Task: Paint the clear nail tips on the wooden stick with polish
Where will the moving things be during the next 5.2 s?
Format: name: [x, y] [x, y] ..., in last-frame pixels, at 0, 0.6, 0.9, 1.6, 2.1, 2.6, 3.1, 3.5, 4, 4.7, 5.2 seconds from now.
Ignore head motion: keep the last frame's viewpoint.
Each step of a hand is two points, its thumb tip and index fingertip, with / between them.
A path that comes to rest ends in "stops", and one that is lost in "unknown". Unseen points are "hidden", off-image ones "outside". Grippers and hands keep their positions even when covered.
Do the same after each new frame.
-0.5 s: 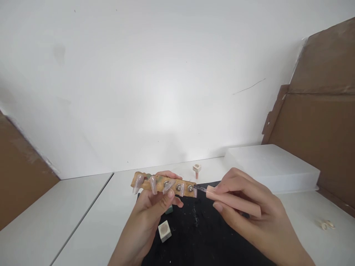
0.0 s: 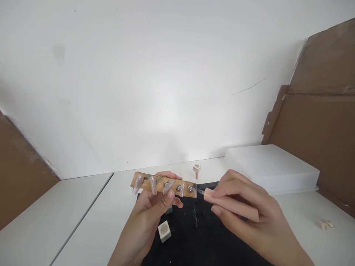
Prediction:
peach-handled nail polish brush: [227, 203] [229, 212] [226, 202] [230, 206] [230, 199] [230, 198] [233, 200] [234, 214] [233, 213] [232, 197] [230, 197]
right hand: [215, 202]/[212, 202] [212, 213]/[216, 210] [213, 207]/[211, 202] [213, 220]/[210, 210] [221, 213]/[207, 195] [220, 209]/[212, 188] [225, 215]/[212, 195] [232, 245]/[211, 214] [235, 234]/[215, 209] [229, 213]/[217, 189] [228, 212]/[215, 185]

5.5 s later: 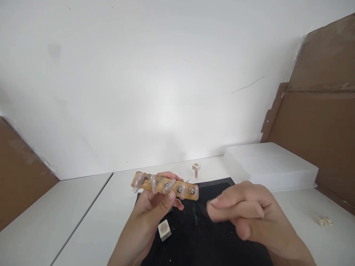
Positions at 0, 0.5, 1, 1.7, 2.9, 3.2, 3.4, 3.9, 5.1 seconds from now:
peach-handled nail polish brush: [231, 211] [231, 209] [231, 203] [231, 218] [234, 216] [229, 199] [229, 206] [236, 217] [228, 210]
right hand: [236, 229]/[215, 205] [231, 228]/[215, 208] [234, 224]/[216, 200] [232, 237]/[216, 218] [235, 232]/[217, 211] [232, 216]/[215, 195] [232, 227]/[214, 206] [236, 235]/[216, 214] [232, 227]/[215, 209]

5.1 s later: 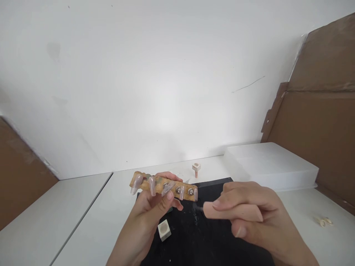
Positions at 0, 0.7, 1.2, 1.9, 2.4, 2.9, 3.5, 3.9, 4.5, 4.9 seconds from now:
wooden stick with clear nail tips: [164, 186] [163, 189] [164, 188] [163, 190] [163, 190] [162, 191] [163, 189] [162, 188] [162, 185] [172, 192]
peach-handled nail polish brush: [229, 211] [228, 200] [226, 206] [228, 199] [229, 202] [233, 204] [229, 198] [229, 198] [229, 206] [229, 206]
left hand: [175, 185]/[176, 180] [174, 187]/[176, 181] [175, 186]/[176, 181] [174, 188]/[176, 182] [173, 188]/[175, 183] [173, 189]/[175, 184] [174, 189]/[176, 182] [174, 187]/[175, 181] [174, 184]/[175, 179] [184, 191]/[181, 184]
right hand: [233, 230]/[214, 210] [229, 208]/[216, 196] [227, 212]/[217, 206] [229, 207]/[215, 197] [234, 207]/[219, 206] [238, 209]/[224, 214] [231, 206]/[216, 196] [231, 208]/[215, 195] [228, 217]/[214, 206] [225, 213]/[215, 204]

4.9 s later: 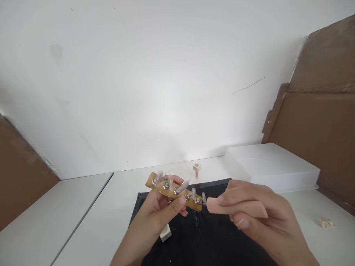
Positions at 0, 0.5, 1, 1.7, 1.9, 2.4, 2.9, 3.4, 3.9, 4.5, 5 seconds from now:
wooden stick with clear nail tips: [175, 193] [189, 209] [194, 217] [191, 213] [193, 215] [189, 207] [191, 212] [189, 211] [189, 210] [187, 207] [192, 212]
peach-handled nail polish brush: [232, 207] [231, 206] [230, 203] [234, 210] [231, 205] [233, 216] [232, 203] [231, 205] [232, 209] [233, 215] [232, 211]
left hand: [187, 192]/[183, 185] [190, 196]/[194, 198] [192, 201]/[200, 205] [191, 199]/[198, 205] [192, 202]/[198, 203] [189, 193]/[196, 200] [188, 198]/[195, 201] [188, 197]/[191, 201] [190, 197]/[192, 200] [187, 194]/[192, 200] [192, 197]/[199, 203]
right hand: [228, 213]/[218, 205] [224, 209]/[218, 207] [225, 206]/[215, 196] [237, 212]/[218, 213] [235, 212]/[218, 206] [237, 224]/[218, 224] [233, 211]/[214, 201] [236, 213]/[214, 204] [237, 213]/[218, 215] [237, 216]/[219, 219] [235, 213]/[217, 214]

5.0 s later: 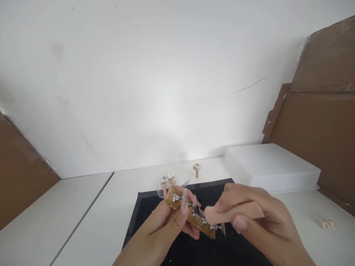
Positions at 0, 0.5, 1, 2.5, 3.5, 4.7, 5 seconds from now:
wooden stick with clear nail tips: [191, 213] [190, 217] [187, 221] [185, 210] [187, 217] stops
left hand: [191, 198]/[198, 204] [187, 202]/[195, 205] [186, 205]/[194, 208] [184, 196]/[192, 203] [185, 202]/[195, 205] [188, 198]/[196, 204] [184, 200]/[193, 203]
right hand: [232, 216]/[215, 216] [230, 211]/[213, 206] [231, 210]/[213, 205] [234, 220]/[215, 216] [228, 213]/[209, 204] [232, 225]/[213, 219] [235, 217]/[214, 207]

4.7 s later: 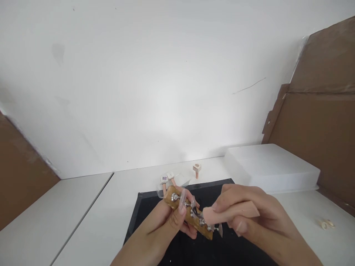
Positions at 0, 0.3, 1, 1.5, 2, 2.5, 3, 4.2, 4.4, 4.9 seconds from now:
wooden stick with clear nail tips: [189, 213] [188, 214] [190, 231] [193, 228] [193, 230] [192, 231] [188, 231] [183, 227] [181, 222] [182, 219]
peach-handled nail polish brush: [227, 213] [227, 208] [228, 208] [227, 209] [227, 207] [228, 206] [229, 206] [230, 209] stops
left hand: [189, 198]/[197, 203] [185, 200]/[193, 203] [189, 203]/[196, 197] [192, 196]/[200, 194] [192, 198]/[199, 196] [192, 202]/[201, 200] [185, 201]/[193, 195] [177, 197]/[187, 192] [174, 193]/[182, 194] [180, 205]/[181, 203]
right hand: [231, 223]/[213, 218] [234, 215]/[214, 206] [236, 220]/[216, 207] [218, 213]/[211, 217] [220, 207]/[215, 217] [222, 205]/[215, 212] [221, 207]/[218, 217] [216, 210]/[212, 209] [216, 208]/[212, 211] [222, 201]/[219, 216]

